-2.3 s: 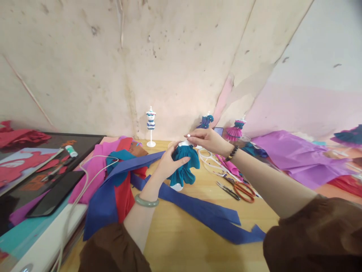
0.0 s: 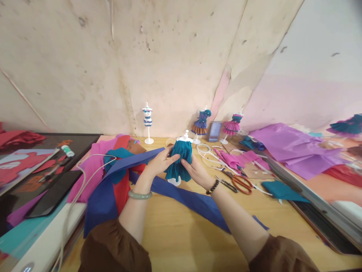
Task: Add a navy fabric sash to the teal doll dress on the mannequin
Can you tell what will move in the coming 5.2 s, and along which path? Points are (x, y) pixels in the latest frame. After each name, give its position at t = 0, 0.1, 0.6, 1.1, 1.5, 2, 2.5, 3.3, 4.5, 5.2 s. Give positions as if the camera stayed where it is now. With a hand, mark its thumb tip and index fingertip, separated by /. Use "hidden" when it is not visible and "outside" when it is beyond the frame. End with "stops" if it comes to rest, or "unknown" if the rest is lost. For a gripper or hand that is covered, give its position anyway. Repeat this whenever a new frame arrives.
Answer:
left hand: (180, 155)/(182, 149) (180, 154)/(182, 150) (178, 152)/(180, 149) (180, 155)/(181, 149) (182, 159)/(181, 150) (184, 156)/(182, 146) (183, 156)/(180, 146) (186, 159)/(187, 150) (187, 154)/(185, 147) (188, 155)/(186, 150)
right hand: (182, 159)/(179, 152) (181, 158)/(178, 151) (181, 166)/(184, 149) (187, 157)/(183, 150) (185, 158)/(179, 154) (184, 158)/(178, 153) (184, 157)/(178, 156) (189, 156)/(185, 157) (188, 156)/(182, 152) (185, 158)/(183, 155)

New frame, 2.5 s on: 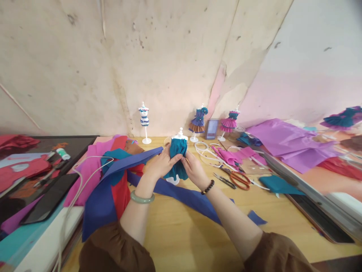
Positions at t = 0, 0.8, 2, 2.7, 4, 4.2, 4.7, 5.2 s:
left hand: (180, 155)/(177, 145) (184, 157)/(184, 148) (184, 153)/(182, 146) (185, 154)/(184, 149) (187, 156)/(181, 146) stops
right hand: (181, 156)/(176, 155) (186, 155)/(183, 156) (185, 155)/(179, 151) (183, 156)/(180, 154) (189, 149)/(188, 138) (189, 149)/(187, 138) (186, 156)/(187, 141) (188, 158)/(193, 141)

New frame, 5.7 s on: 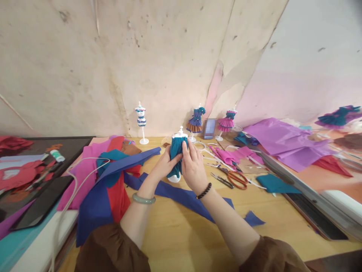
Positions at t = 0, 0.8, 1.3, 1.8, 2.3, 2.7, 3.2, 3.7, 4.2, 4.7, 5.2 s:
left hand: (181, 154)/(178, 147) (183, 164)/(178, 145) (177, 150)/(179, 140) (177, 150)/(178, 142) (177, 150)/(180, 146) (179, 151)/(180, 146) stops
right hand: (185, 158)/(182, 141) (177, 155)/(180, 141) (182, 151)/(178, 140) (182, 152)/(178, 143) (181, 153)/(175, 153) (181, 154)/(175, 152) (187, 154)/(189, 145) (190, 156)/(186, 155) (189, 155)/(188, 155) (187, 154)/(186, 151) (184, 158)/(183, 148)

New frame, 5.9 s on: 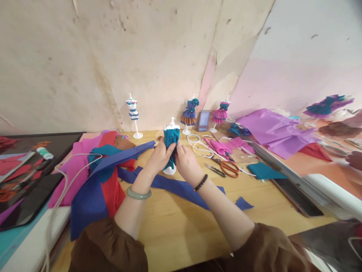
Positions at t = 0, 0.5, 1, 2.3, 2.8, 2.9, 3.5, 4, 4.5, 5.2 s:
long navy fabric strip: (186, 192) (192, 192) (191, 197) (194, 222) (180, 229) (178, 227) (179, 209) (187, 198) (186, 195) (195, 196)
second navy fabric strip: (127, 175) (127, 175) (127, 175) (173, 183) (160, 176) (145, 163) (147, 177) stops
left hand: (175, 143)/(172, 139) (176, 155)/(170, 143) unknown
right hand: (179, 154)/(175, 140) (205, 192)/(201, 189) (200, 198)/(197, 203) (204, 191)/(201, 195) (189, 216)/(189, 192) (190, 226)/(186, 203) (190, 209)/(189, 211) (207, 195)/(204, 196) (214, 188)/(210, 188) (219, 187)/(215, 189)

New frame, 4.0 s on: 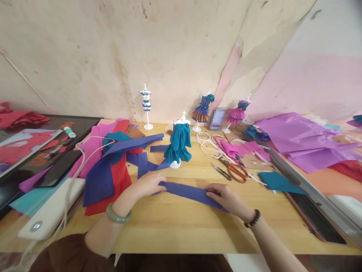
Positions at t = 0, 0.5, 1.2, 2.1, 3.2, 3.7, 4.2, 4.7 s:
long navy fabric strip: (186, 191) (185, 188) (194, 191) (190, 186) (187, 183) (183, 176) (180, 175) (182, 173)
small black thread snips: (222, 172) (222, 172) (222, 172) (222, 172) (222, 172) (221, 170) (223, 179) (190, 190)
left hand: (166, 189)/(165, 190) (164, 186)/(164, 177) (185, 187)/(181, 183) (179, 188)/(174, 185) (179, 185)/(178, 182) (176, 176)/(174, 178) (179, 177)/(178, 173) (179, 182)/(181, 168)
right hand: (207, 193)/(204, 194) (215, 188)/(211, 187) (221, 188)/(217, 189) (220, 180)/(216, 177) (210, 180)/(208, 182) (225, 174)/(219, 171) (225, 179)/(219, 177) (192, 191)/(193, 201)

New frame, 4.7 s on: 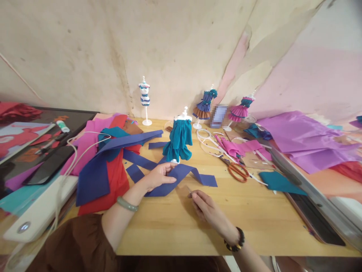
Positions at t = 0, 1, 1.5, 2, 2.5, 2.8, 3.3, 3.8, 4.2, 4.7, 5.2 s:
long navy fabric strip: (181, 172) (182, 176) (184, 177) stops
small black thread snips: (191, 193) (186, 192) (185, 190) (189, 193) (187, 192) (186, 189) (184, 188) stops
left hand: (178, 181)/(180, 167) (181, 186)/(186, 173) (182, 190)/(188, 173) (181, 189)/(187, 170) (181, 189)/(187, 171) (181, 192)/(188, 173) stops
right hand: (192, 192)/(192, 202) (188, 192)/(188, 202) (189, 191)/(193, 201) (190, 192)/(191, 202) (189, 191)/(190, 201) (188, 189)/(188, 198) (187, 188)/(189, 198) (188, 189)/(190, 198) (188, 189)/(193, 199) (186, 188)/(192, 197) (184, 186)/(189, 196)

